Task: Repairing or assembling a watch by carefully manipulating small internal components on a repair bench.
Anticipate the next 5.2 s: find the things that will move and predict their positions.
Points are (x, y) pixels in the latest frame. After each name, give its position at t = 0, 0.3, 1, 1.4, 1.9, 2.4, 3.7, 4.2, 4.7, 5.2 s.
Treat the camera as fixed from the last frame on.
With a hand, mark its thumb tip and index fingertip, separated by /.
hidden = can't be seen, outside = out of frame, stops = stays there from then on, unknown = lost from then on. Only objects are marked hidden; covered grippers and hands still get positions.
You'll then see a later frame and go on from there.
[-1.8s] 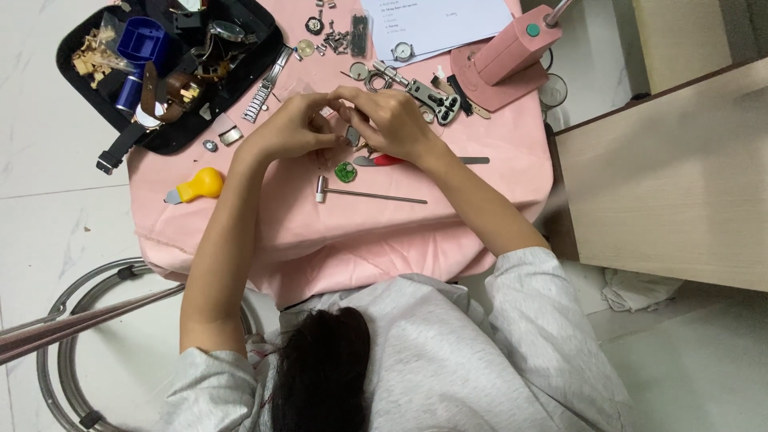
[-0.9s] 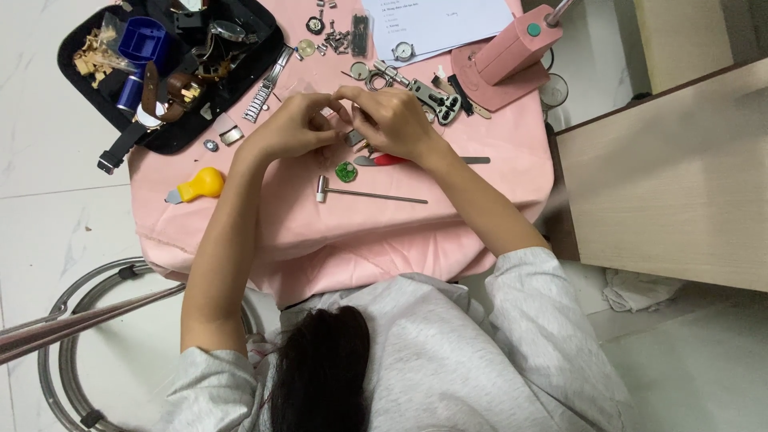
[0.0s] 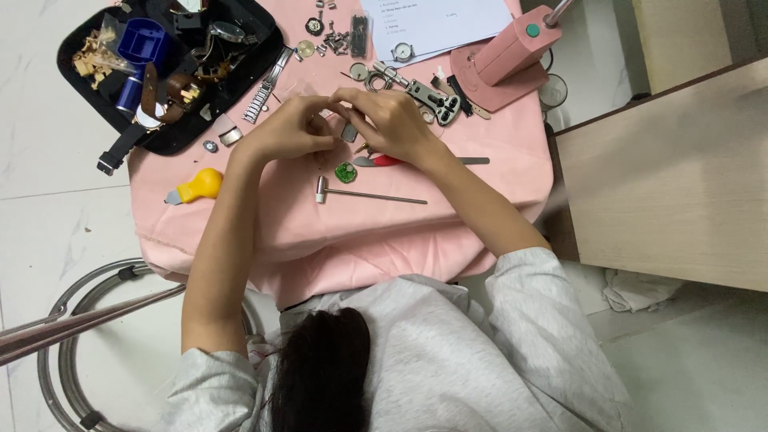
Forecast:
left hand: (333, 144)/(350, 116) (342, 146)/(347, 122) (338, 145)/(343, 127) (339, 144)/(345, 124) (330, 143)/(346, 122) (338, 144)/(346, 125) (332, 142)/(349, 120) (339, 143)/(343, 124) (335, 143)/(337, 128) (337, 145)/(343, 126)

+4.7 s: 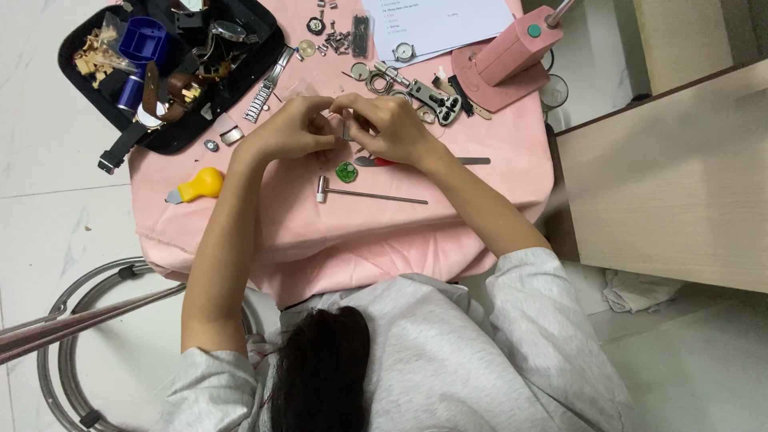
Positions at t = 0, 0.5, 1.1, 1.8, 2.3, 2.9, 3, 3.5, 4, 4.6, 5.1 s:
right hand: (348, 118)/(332, 106) (353, 112)/(335, 100) (356, 103)/(339, 95) (346, 112)/(331, 100) (349, 120)/(330, 107) (355, 110)/(337, 98) (356, 108)/(338, 98) (355, 103)/(338, 91) (345, 112)/(332, 102) (347, 120)/(330, 107) (353, 115)/(334, 105)

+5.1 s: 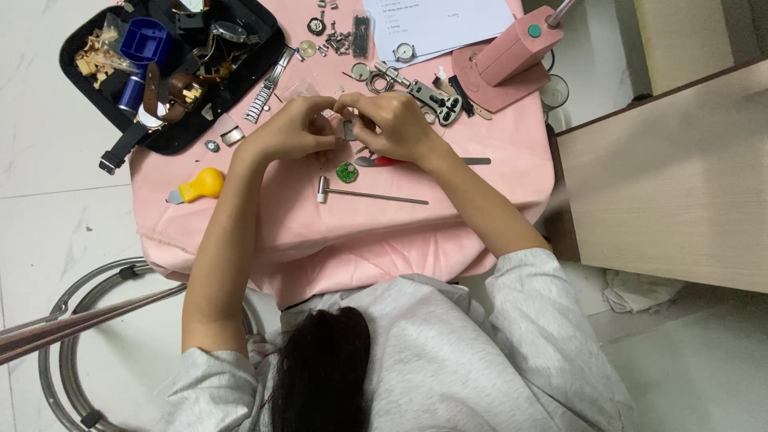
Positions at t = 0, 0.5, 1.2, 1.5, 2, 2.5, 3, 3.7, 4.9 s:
right hand: (354, 115)/(335, 105) (355, 105)/(338, 96) (353, 109)/(336, 99) (352, 110)/(337, 101) (349, 111)/(333, 101) (349, 115)/(333, 106) (349, 113)/(332, 102) (357, 102)/(342, 90) (349, 108)/(334, 98)

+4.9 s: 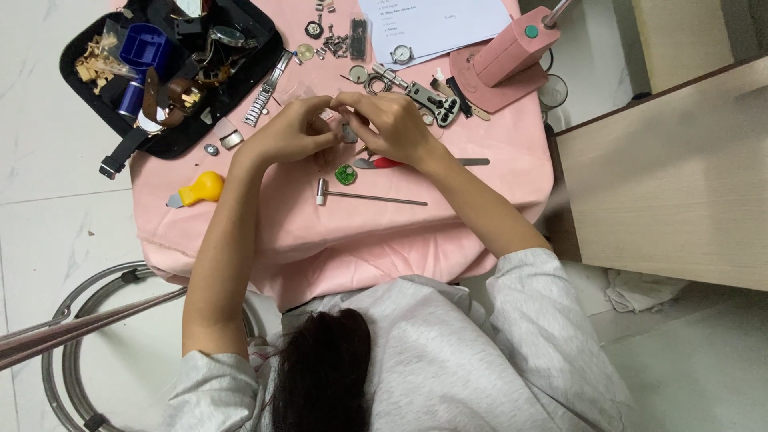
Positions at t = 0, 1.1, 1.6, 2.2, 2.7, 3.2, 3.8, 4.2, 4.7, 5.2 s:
thin metal tweezers: (349, 109) (369, 92) (368, 93) (361, 104) (359, 104) (356, 106) (355, 107) (356, 108) (353, 100) (351, 100)
tiny watch component: hidden (344, 105) (343, 101) (334, 94) (326, 85) (317, 85) (329, 91) (327, 87) (326, 82) (322, 80)
left hand: (340, 137)/(345, 121) (345, 106)/(338, 119) (345, 100)/(343, 122) (334, 88)/(337, 111) (322, 79)/(333, 89) (315, 77)/(329, 87) (322, 88)/(337, 95) (326, 81)/(338, 81) (322, 77)/(330, 94) (310, 75)/(329, 85)
right hand: (347, 110)/(331, 100) (366, 83)/(365, 71) (365, 85)/(366, 72) (354, 105)/(359, 99) (348, 106)/(349, 97) (348, 107)/(339, 95) (343, 109)/(336, 94) (348, 104)/(341, 97) (346, 103)/(338, 84) (348, 104)/(338, 87)

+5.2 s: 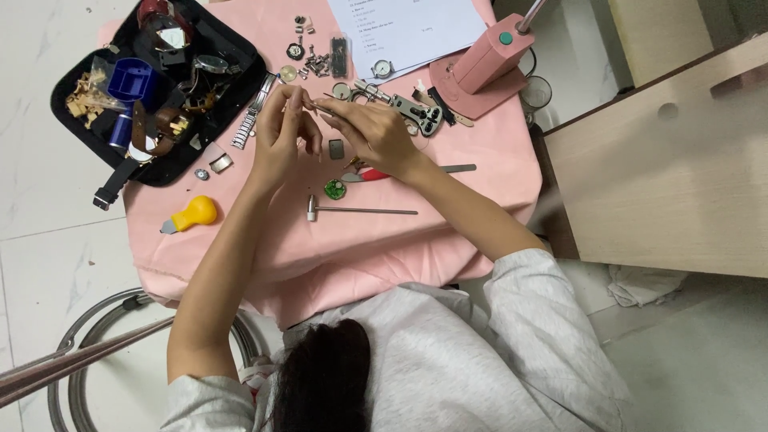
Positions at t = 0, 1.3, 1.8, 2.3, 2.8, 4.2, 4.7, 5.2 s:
left hand: (291, 96)/(311, 104) (294, 96)/(311, 108) (296, 95)/(314, 113) (296, 94)/(317, 112) (300, 96)/(317, 111) (299, 103)/(318, 116) stops

